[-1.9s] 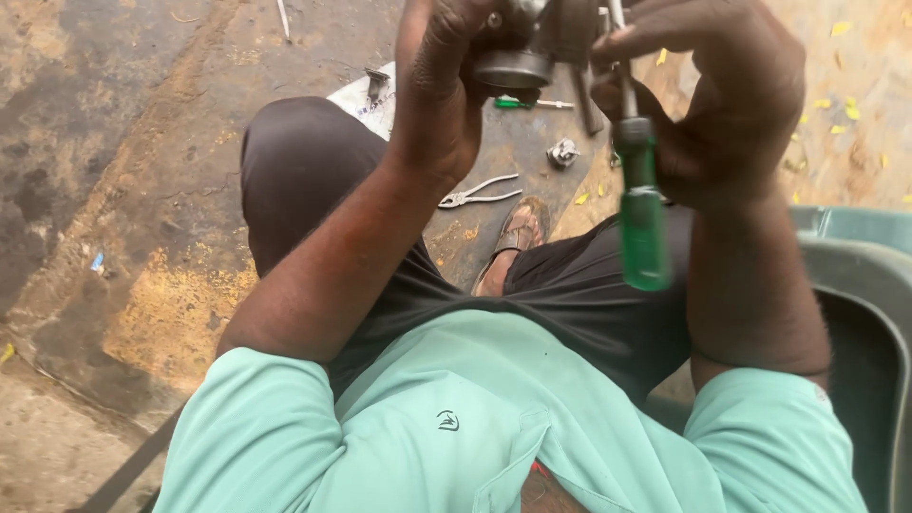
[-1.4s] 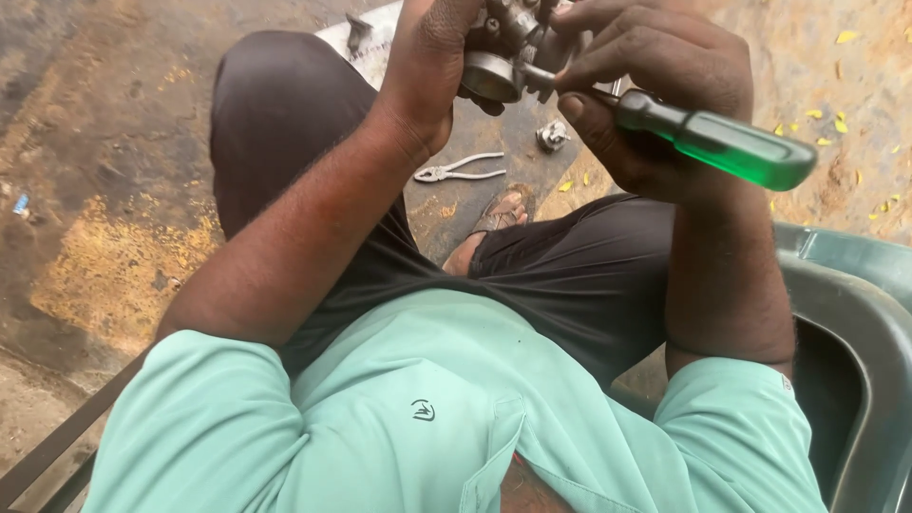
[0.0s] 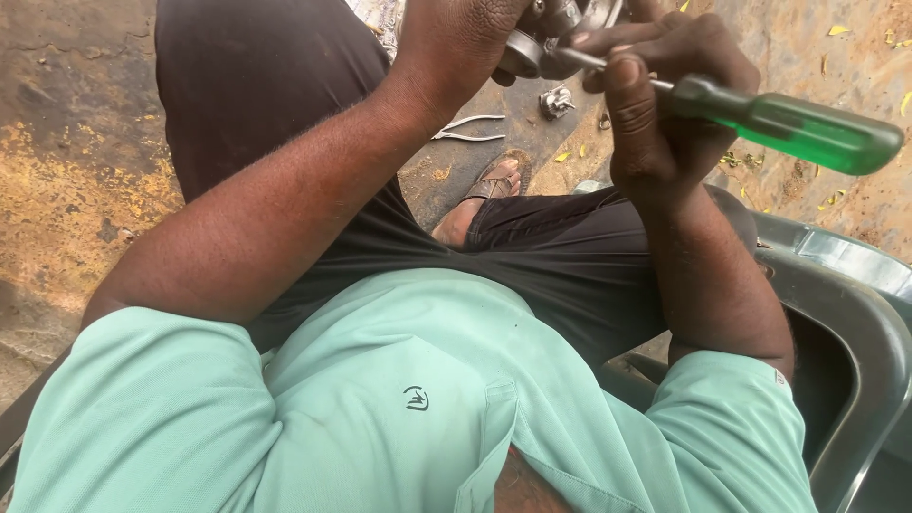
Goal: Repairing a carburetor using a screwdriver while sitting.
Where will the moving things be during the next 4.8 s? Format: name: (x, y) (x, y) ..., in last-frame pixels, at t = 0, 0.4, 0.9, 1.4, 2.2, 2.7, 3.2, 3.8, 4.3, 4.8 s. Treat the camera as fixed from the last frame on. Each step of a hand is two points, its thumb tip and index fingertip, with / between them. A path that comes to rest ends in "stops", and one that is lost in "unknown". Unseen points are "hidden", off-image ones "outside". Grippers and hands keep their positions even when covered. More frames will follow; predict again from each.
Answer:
metal carburetor: (549, 26) (536, 27) (532, 29) (539, 33) (529, 28) (536, 26) (535, 30) (552, 54) (550, 63) (544, 75)
large green-handled screwdriver: (715, 103) (685, 105) (674, 102) (709, 78) (689, 53) (738, 21) (694, 88) (720, 120) (706, 130) (694, 143)
left hand: outside/(545, 8) outside/(542, 5) outside/(545, 9) outside/(548, 9) outside/(534, 4) outside outside/(545, 3) outside/(548, 15) (543, 7)/(550, 31) (541, 16)/(547, 36)
right hand: (602, 63)/(606, 64) (586, 53)/(592, 60) (588, 48)/(594, 50) (606, 61)/(637, 31) (578, 45)/(601, 37) (612, 16)/(635, 10) (593, 47)/(603, 56) (634, 57)/(646, 57) (606, 54)/(630, 61) (603, 70)/(621, 74)

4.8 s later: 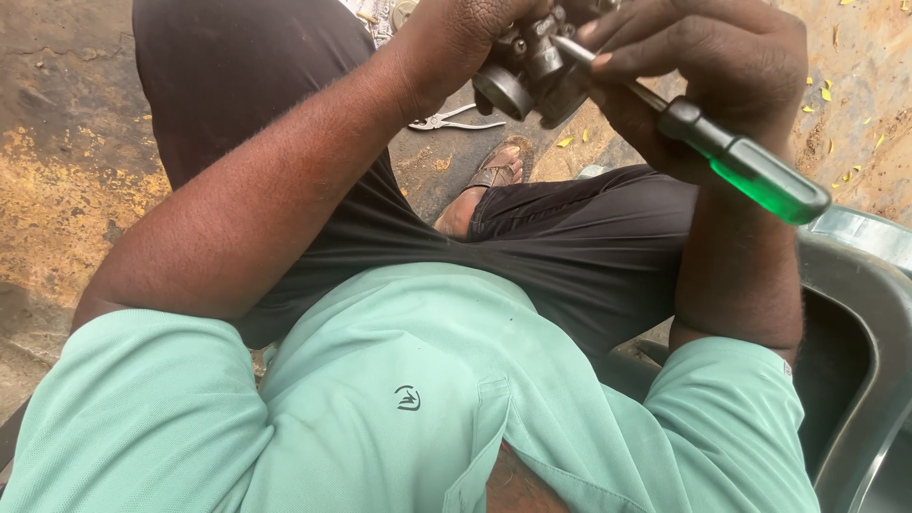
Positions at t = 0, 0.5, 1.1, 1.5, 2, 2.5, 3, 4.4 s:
metal carburetor: (539, 60) (537, 75) (523, 91) (529, 101) (531, 103) (532, 97) (540, 98) (539, 109)
large green-handled screwdriver: (695, 130) (756, 88) (730, 39) (734, 51) (747, 35) (725, 38) (744, 30) (722, 44)
left hand: outside/(541, 17) (544, 29)/(550, 37) (535, 45)/(540, 64) (542, 53)/(559, 55) (539, 54)/(546, 69) (538, 46)/(545, 71) (544, 40)/(549, 67) (548, 33)/(560, 36)
right hand: (598, 54)/(617, 57) (601, 82)/(627, 58) (591, 71)/(619, 61) (617, 55)/(648, 46) (609, 72)/(643, 59) (605, 61)/(629, 58) (614, 36)/(627, 42) (611, 70)/(633, 55)

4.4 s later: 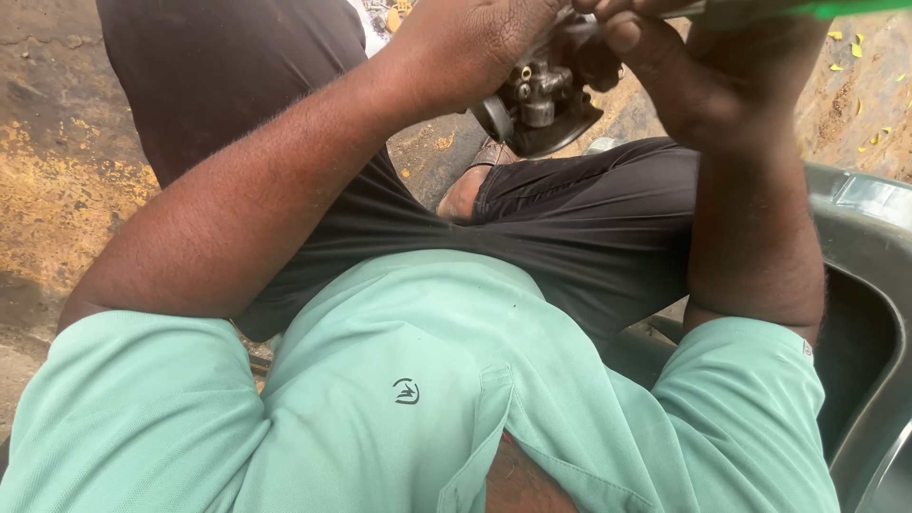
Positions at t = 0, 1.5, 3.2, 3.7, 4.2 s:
large green-handled screwdriver: (748, 7) (758, 52) hidden (706, 31) (721, 46)
left hand: (553, 1)/(567, 4) (566, 2)/(575, 30) (565, 11)/(560, 44) (560, 13)/(565, 45) (549, 6)/(536, 39)
right hand: (622, 41)/(647, 23) (611, 71)/(634, 63) unknown

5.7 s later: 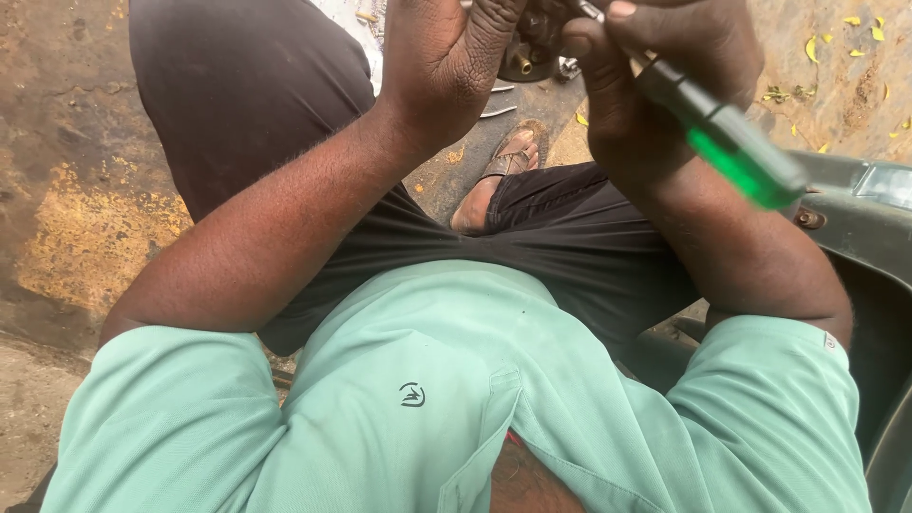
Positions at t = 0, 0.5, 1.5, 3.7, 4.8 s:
metal carburetor: (534, 31) (530, 34) (524, 34) (483, 41) hidden
large green-handled screwdriver: (681, 97) (695, 51) (677, 91) (615, 98) (663, 111)
left hand: outside/(528, 19) outside/(511, 11) outside/(510, 3) outside/(469, 23) unknown
right hand: (585, 18)/(620, 19) (586, 19)/(597, 17) (581, 29)/(610, 32) (536, 42)/(556, 57) (574, 81)/(591, 64)

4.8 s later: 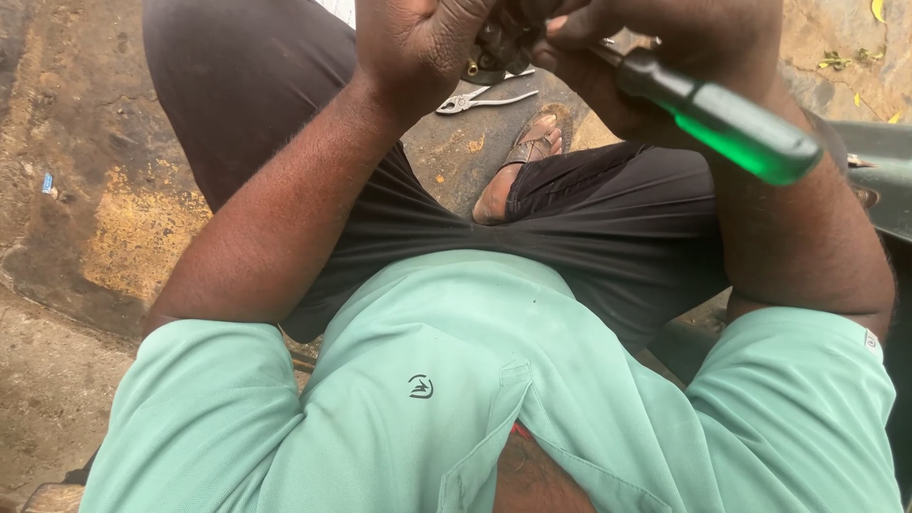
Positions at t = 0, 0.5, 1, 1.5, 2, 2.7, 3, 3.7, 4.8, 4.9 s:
metal carburetor: hidden (503, 32) (494, 19) (485, 7) (546, 24) (526, 40) (513, 27) (490, 20) (506, 41) (500, 42)
large green-handled screwdriver: (661, 86) (645, 67) (719, 59) (654, 111) (704, 70) (778, 9) (762, 39) (753, 66) (738, 73) (722, 87)
right hand: (565, 61)/(577, 42) (573, 55)/(592, 23) (617, 48)/(616, 25) (581, 29)/(594, 23) (704, 26)/(697, 27) (675, 14)/(669, 12) (632, 35)/(640, 39) (619, 65)/(622, 61) (590, 63)/(600, 57) (580, 47)/(597, 41)

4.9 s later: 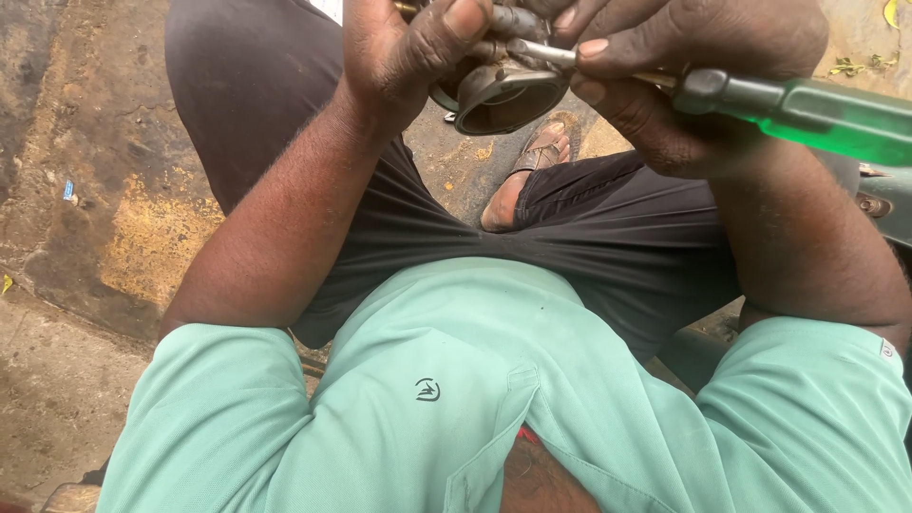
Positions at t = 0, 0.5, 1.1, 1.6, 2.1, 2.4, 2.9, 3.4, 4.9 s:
large green-handled screwdriver: (724, 94) (758, 62) (738, 50) (723, 41) (715, 26) (718, 20) (727, 37) (750, 39) (743, 91)
left hand: (472, 29)/(494, 13) (491, 48)/(499, 5) (493, 51)/(506, 2) (528, 105)/(524, 23) (534, 82)/(515, 30) (536, 76)/(524, 20) (533, 71)/(515, 24) (526, 82)/(507, 20) (515, 98)/(519, 16)
right hand: (580, 55)/(597, 49) (596, 64)/(612, 50) (598, 75)/(613, 50) (604, 91)/(616, 70) (602, 66)/(622, 29) (596, 49)/(616, 41) (607, 66)/(627, 55) (613, 84)/(617, 59) (593, 113)/(616, 91)

